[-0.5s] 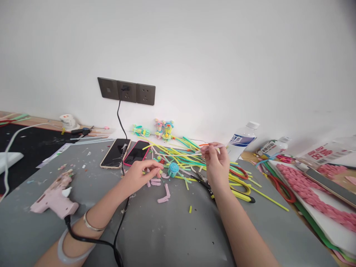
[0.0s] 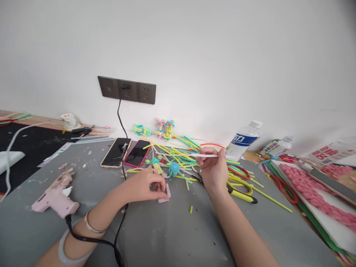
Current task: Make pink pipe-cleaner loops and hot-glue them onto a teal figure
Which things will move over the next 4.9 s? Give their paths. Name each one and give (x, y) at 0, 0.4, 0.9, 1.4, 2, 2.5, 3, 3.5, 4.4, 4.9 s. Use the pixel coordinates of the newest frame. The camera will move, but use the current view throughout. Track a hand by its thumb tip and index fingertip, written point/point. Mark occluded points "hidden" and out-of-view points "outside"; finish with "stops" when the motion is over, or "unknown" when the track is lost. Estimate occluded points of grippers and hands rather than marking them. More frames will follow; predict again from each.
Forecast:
long pink pipe cleaner: (205, 156) (201, 157) (207, 158) (207, 160) (207, 161) (206, 167) (184, 173) (182, 177) (185, 175) (182, 176)
short pink pipe-cleaner piece: (163, 200) (167, 204) (157, 165) (153, 168) (157, 179) (164, 175) (163, 172) (164, 174) (157, 163) (164, 172)
left hand: (168, 196)/(162, 194) (160, 200)/(171, 199) (157, 168)/(156, 165) (156, 166)/(157, 162) (164, 170)/(160, 169) (162, 171)/(160, 166) (163, 171)/(159, 166) (164, 174)/(161, 169) (159, 160)/(157, 165) (164, 172)/(164, 173)
right hand: (224, 146)/(202, 152) (220, 146)/(199, 155) (226, 145)/(206, 159) (219, 146)/(203, 159) (217, 147)/(203, 160) (212, 150)/(198, 165) (169, 171)/(169, 173) (164, 175)/(168, 182) (170, 168)/(170, 177) (166, 173)/(171, 180)

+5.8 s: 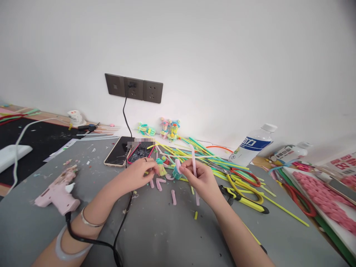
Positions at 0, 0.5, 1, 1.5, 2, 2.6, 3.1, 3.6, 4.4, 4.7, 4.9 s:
long pink pipe cleaner: (195, 174) (196, 173) (196, 173) (196, 173) (189, 182) (192, 188) (197, 191) (193, 189) (189, 195) (189, 189) (192, 181)
short pink pipe-cleaner piece: (178, 165) (179, 165) (180, 164) (179, 165) (171, 180) (177, 191) (184, 198) (180, 197) (177, 198) stops
left hand: (152, 172)/(157, 177) (151, 171)/(152, 180) (155, 181)/(161, 186) (162, 189)/(164, 189) (163, 173)/(166, 175) (163, 167)/(163, 172) (165, 181)/(163, 185) (165, 178)/(163, 183) (166, 178)/(164, 184) (166, 176)/(165, 181) (163, 176)/(157, 179)
right hand: (180, 166)/(183, 173) (180, 165)/(184, 172) (181, 165)/(185, 172) (180, 165)/(183, 173) (172, 180)/(177, 187) (177, 191)/(185, 195) (187, 200)/(195, 199) (184, 197)/(190, 201) (181, 198)/(183, 203) (175, 187)/(184, 198) (182, 168)/(181, 187)

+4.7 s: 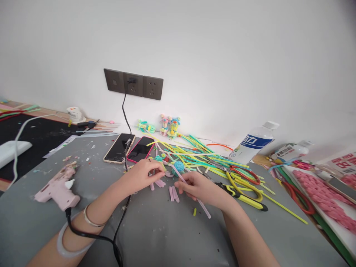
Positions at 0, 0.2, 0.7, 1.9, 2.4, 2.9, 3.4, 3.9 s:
long pink pipe cleaner: (188, 186) (191, 178) (188, 166) (195, 174) (184, 168) (195, 171) (185, 173) (197, 166)
left hand: (165, 173)/(164, 178) (162, 173)/(156, 176) (169, 194)/(169, 182) (168, 189)/(166, 188) (171, 198)/(167, 197) (170, 174)/(164, 180) (173, 203)/(167, 205) (171, 180)/(169, 180)
right hand: (174, 184)/(183, 195) (181, 165)/(180, 184) (181, 164)/(179, 168) (174, 183)/(175, 181) (171, 188)/(172, 184) (172, 178)/(175, 179) (169, 201)/(170, 198) (173, 173)/(175, 177)

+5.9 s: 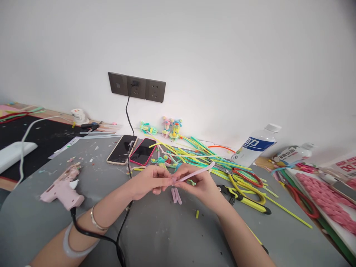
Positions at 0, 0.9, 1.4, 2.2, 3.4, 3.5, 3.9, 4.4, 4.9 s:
long pink pipe cleaner: (194, 174) (191, 166) (191, 169) (195, 198) (199, 197) (201, 190) (189, 182) (185, 176) (193, 178)
left hand: (177, 180)/(169, 185) (176, 183)/(170, 185) (172, 178)/(166, 181) (176, 176)/(173, 179) (173, 176)/(169, 178) (174, 177)/(170, 178) (176, 197)/(172, 196) (177, 189)/(177, 192) (178, 179)/(178, 183)
right hand: (174, 182)/(173, 181) (174, 177)/(177, 182) (174, 174)/(176, 176) (181, 178)/(176, 182) (177, 183)/(176, 185) (177, 182)/(177, 185) (176, 198)/(178, 199) (175, 190)/(173, 188) (175, 181)/(180, 185)

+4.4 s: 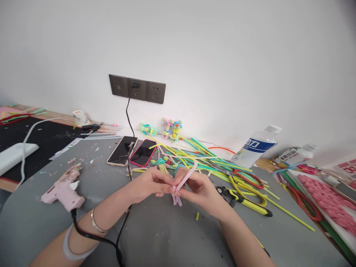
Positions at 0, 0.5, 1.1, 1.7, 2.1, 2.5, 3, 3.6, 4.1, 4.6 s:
long pink pipe cleaner: (185, 178) (193, 179) (192, 177) (189, 174) (190, 176) (189, 175) (184, 189) (184, 183) (187, 178) (186, 175)
left hand: (177, 191)/(177, 194) (178, 181)/(178, 185) (177, 178)/(172, 179) (173, 175)/(172, 179) (174, 175)/(172, 179) (173, 175)/(173, 179) (176, 204)/(176, 202) (176, 188)/(170, 182) (175, 184)/(170, 182) (175, 179)/(172, 180)
right hand: (175, 192)/(173, 190) (175, 183)/(180, 187) (179, 178)/(181, 182) (178, 174)/(179, 177) (177, 178)/(180, 181) (176, 178)/(178, 181) (175, 206)/(180, 198) (172, 190)/(174, 186) (173, 185)/(175, 185) (176, 178)/(176, 180)

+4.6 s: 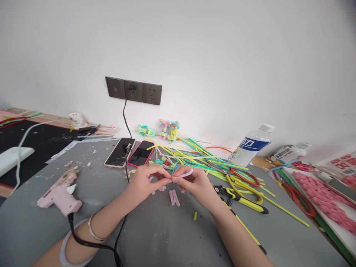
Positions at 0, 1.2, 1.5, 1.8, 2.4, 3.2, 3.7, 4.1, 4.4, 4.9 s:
long pink pipe cleaner: (183, 175) (179, 183) (178, 185) (178, 185) (177, 184) (177, 201) (176, 193) (175, 180) (176, 176) (175, 179)
left hand: (172, 180)/(170, 181) (175, 184)/(164, 182) (174, 187)/(158, 179) (174, 187)/(159, 179) (173, 186)/(160, 178) (175, 210)/(171, 193) (175, 201)/(160, 182) (176, 187)/(168, 181) (177, 184)/(175, 189) (178, 188)/(166, 191)
right hand: (173, 178)/(173, 181) (169, 190)/(173, 186) (167, 192)/(175, 191) (172, 194)/(174, 191) (173, 187)/(176, 189) (173, 208)/(178, 205) (173, 200)/(170, 199) (171, 189)/(174, 189) (172, 183)/(175, 185) (173, 180)/(174, 183)

